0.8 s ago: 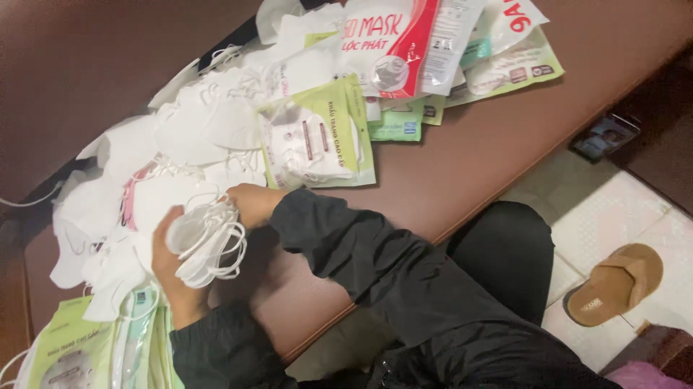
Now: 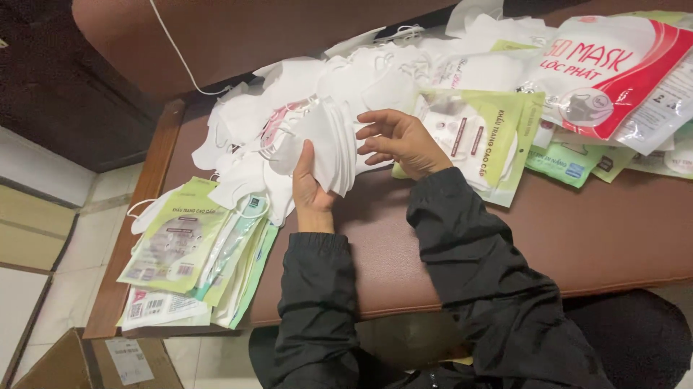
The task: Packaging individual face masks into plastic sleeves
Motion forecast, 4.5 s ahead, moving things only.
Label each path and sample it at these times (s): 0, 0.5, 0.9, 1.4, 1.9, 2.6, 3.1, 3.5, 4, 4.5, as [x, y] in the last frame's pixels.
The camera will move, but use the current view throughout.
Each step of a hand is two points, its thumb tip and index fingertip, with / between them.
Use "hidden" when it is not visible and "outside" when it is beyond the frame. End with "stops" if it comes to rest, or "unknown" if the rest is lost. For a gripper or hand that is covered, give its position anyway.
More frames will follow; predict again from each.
right hand: [362, 144]/[358, 120] [358, 147]/[354, 123] [356, 143]/[354, 112] [358, 140]/[357, 126] [356, 138]/[351, 111] stops

